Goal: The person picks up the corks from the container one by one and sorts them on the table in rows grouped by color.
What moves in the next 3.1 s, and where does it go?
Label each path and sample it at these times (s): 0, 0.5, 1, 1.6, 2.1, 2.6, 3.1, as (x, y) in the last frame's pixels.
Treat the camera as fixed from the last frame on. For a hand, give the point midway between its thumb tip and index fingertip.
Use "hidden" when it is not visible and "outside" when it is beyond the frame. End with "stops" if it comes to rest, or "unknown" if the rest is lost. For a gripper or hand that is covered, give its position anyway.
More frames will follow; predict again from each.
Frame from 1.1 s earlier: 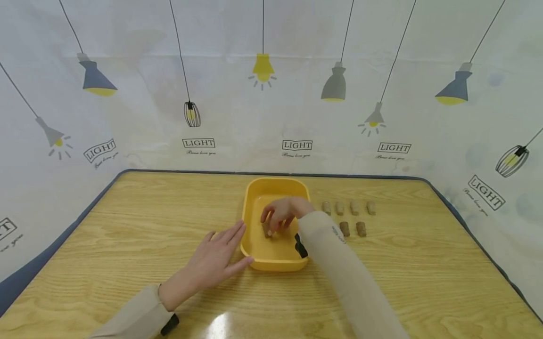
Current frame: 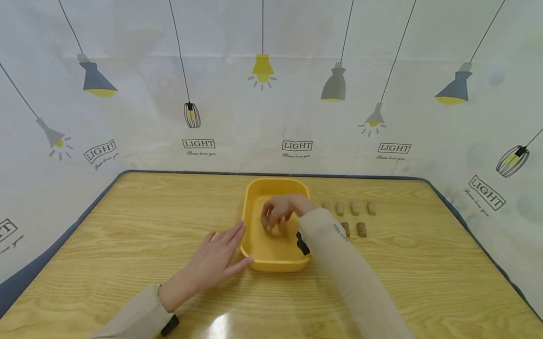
dark brown cork: (266, 224) (274, 213) (288, 216) (312, 211) (333, 212) (361, 222) hidden
right hand: (267, 221) (276, 213) (290, 215) (309, 208) (331, 209) (356, 219) unknown

